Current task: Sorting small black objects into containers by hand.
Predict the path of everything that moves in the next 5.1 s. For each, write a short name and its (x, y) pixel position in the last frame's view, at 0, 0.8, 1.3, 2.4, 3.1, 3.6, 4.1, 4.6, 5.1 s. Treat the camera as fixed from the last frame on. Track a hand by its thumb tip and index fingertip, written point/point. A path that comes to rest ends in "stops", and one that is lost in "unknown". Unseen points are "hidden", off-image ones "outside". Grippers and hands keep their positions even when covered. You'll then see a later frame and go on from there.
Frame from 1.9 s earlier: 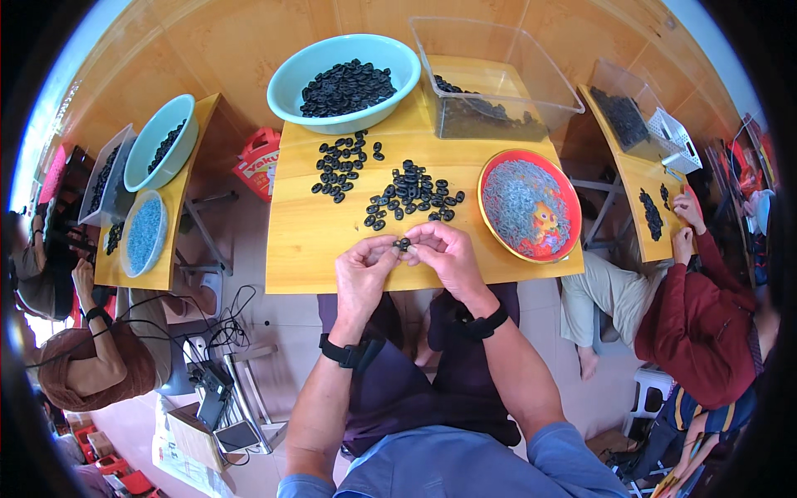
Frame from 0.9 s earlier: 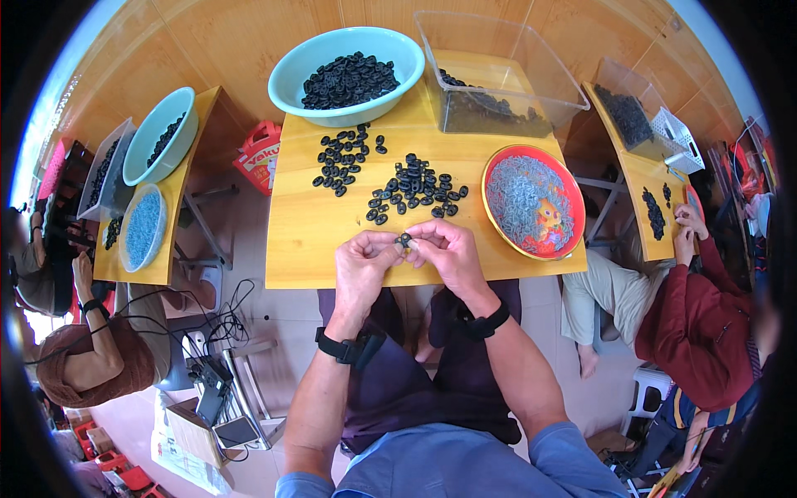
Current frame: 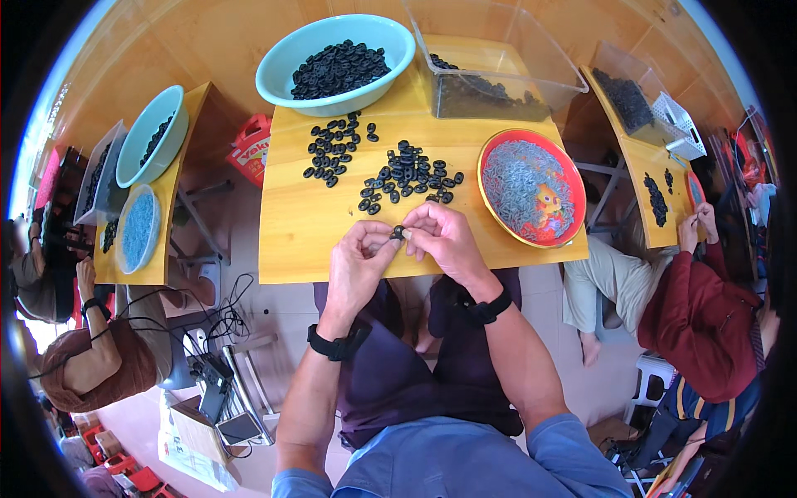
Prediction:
black oval plastic shell: (398, 232) (403, 226) (419, 230) (419, 230) (414, 221) (408, 224) stops
right hand: (407, 233)/(406, 225) (411, 228)/(407, 225) (424, 222)/(425, 215) (438, 215)/(439, 210) (421, 222)/(417, 216) (415, 225)/(411, 221) stops

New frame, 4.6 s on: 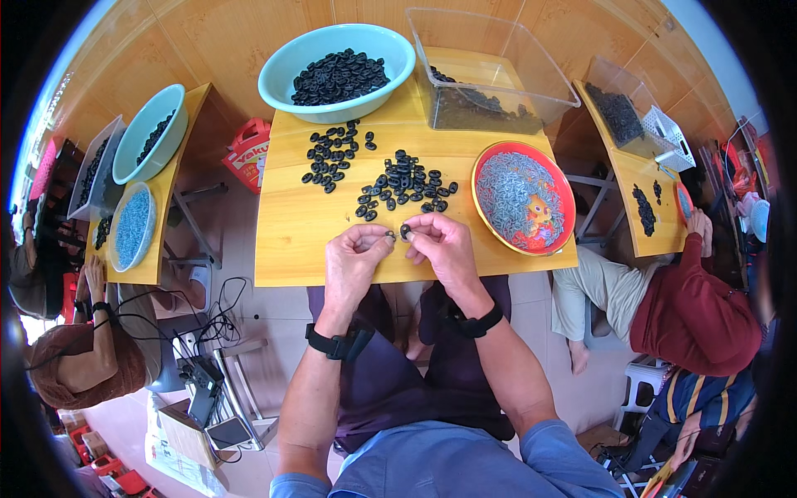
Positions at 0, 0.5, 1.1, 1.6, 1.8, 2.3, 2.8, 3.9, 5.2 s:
black oval plastic shell: (405, 230) (403, 231) (400, 233) (400, 234) (399, 235) (400, 249) (399, 253) hidden hidden
small black plastic plunger: (391, 234) (391, 234) (392, 236) (394, 237) (395, 240) (397, 252) (397, 254) hidden hidden
left hand: (390, 238)/(386, 233) (389, 240)/(387, 234) (389, 238)/(388, 233) (394, 237)/(391, 235) (395, 244)/(390, 235) (403, 262)/(401, 240) (406, 262)/(399, 248) (352, 206)/(347, 194) (371, 236)/(370, 228)
right hand: (409, 232)/(405, 227) (408, 233)/(404, 228) (408, 235)/(402, 230) (406, 236)/(402, 232) (405, 237)/(402, 232) (407, 244)/(408, 233) (407, 249)/(407, 236) (394, 159)/(390, 159) (388, 231)/(382, 233)

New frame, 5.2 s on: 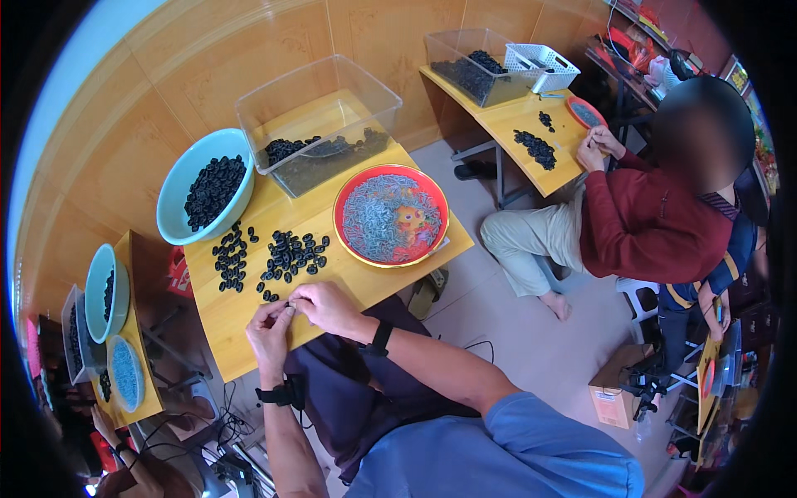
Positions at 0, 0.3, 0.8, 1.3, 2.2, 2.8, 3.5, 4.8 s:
small black plastic plunger: (286, 304) (272, 300) (277, 298) (282, 292) (297, 301) (302, 302) (305, 302) (282, 297)
small metal spring: hidden hidden hidden (407, 228) (304, 294) (304, 300) (307, 300) hidden
right hand: (295, 300)/(294, 302) (346, 284)/(346, 279) (413, 239)/(411, 241) (413, 229)/(414, 231) (307, 293)/(305, 286) (309, 298)/(308, 291) (310, 298)/(312, 292) (330, 264)/(327, 246)

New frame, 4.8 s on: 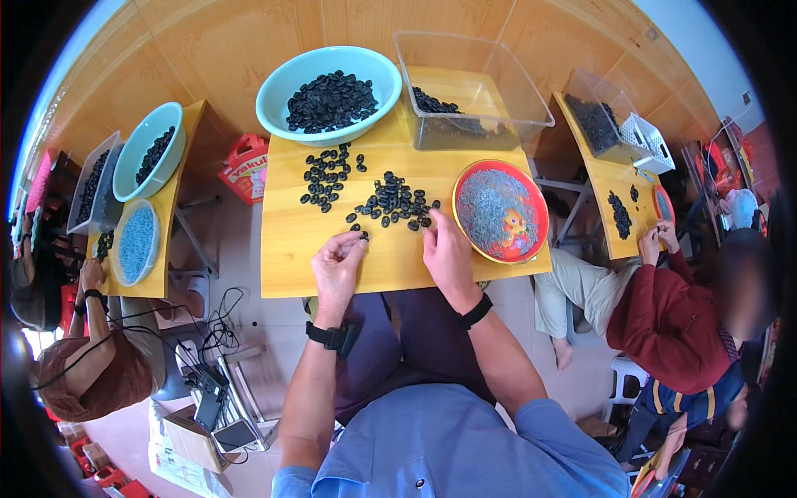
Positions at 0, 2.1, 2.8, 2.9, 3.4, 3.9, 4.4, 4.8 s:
small black plastic plunger: (364, 237) (382, 245) (382, 246) (382, 246) (385, 255) (386, 263) (385, 260) (395, 267)
black oval plastic shell: (425, 222) (389, 242) (387, 243) (387, 243) (387, 252) (389, 261) (387, 258) (398, 265)
left hand: (362, 243)/(360, 235) (379, 247)/(379, 242) (380, 246)/(381, 243) (382, 246)/(380, 243) (387, 262)/(385, 248) (388, 271)/(386, 254) (392, 267)/(386, 257) (395, 273)/(393, 257)
right hand: (427, 229)/(433, 211) (395, 244)/(390, 238) (394, 244)/(390, 240) (394, 244)/(391, 239) (395, 248)/(395, 242) (395, 257)/(394, 248) stops

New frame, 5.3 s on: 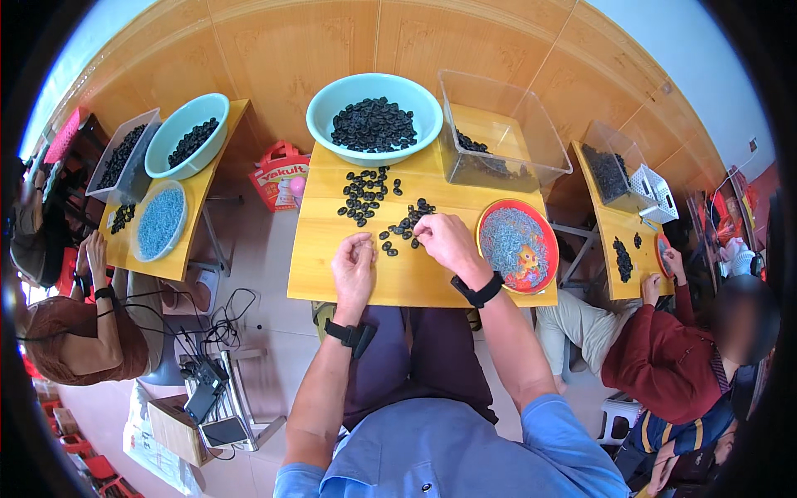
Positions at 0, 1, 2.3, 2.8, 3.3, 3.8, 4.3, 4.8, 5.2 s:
small black plastic plunger: hidden (440, 253) (408, 270) (400, 269) stops
small metal spring: hidden hidden hidden hidden hidden (523, 265) (522, 265) (525, 263) (414, 265)
left hand: (370, 242)/(369, 234) (398, 261)/(401, 255) (403, 274)/(403, 268) (399, 272)/(398, 267) (396, 271)/(394, 263) (398, 272)/(397, 265) (399, 272)/(400, 266) (397, 269)/(398, 259) (398, 267)/(400, 258)
right hand: (425, 233)/(421, 232) (445, 274)/(441, 260) (414, 275)/(415, 270) (482, 266)/(482, 262) (537, 268)/(535, 266) (526, 270)/(526, 268) (532, 271)/(526, 269) (531, 267)/(531, 265) (418, 268)/(420, 268)

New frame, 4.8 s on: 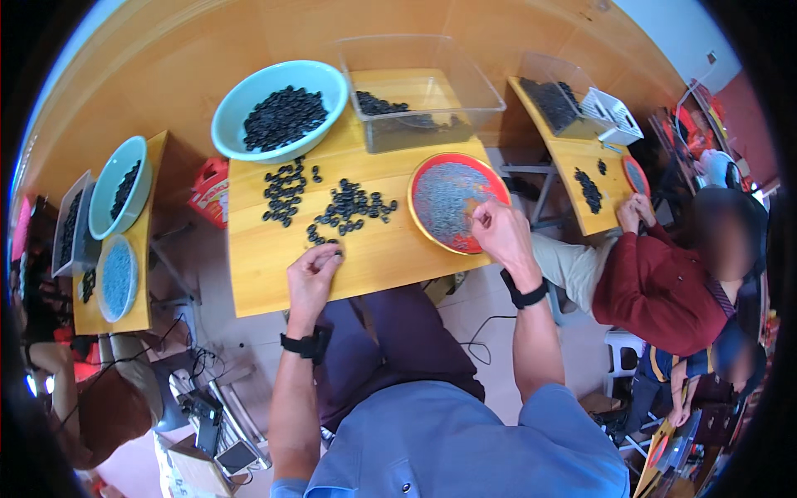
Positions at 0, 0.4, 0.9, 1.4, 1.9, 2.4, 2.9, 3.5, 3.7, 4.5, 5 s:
small metal spring: (473, 218) (352, 250) (349, 250) (348, 252) (348, 251) (347, 250) hidden hidden hidden hidden hidden
right hand: (480, 221)/(481, 219) (356, 252)/(359, 251) (355, 250)/(357, 249) (356, 252)/(356, 251) (352, 249)/(352, 246) (351, 250)/(352, 249) (354, 252)/(355, 248) (356, 251)/(354, 246) (355, 251)/(353, 246) (381, 233)/(375, 226) (370, 245)/(369, 241)

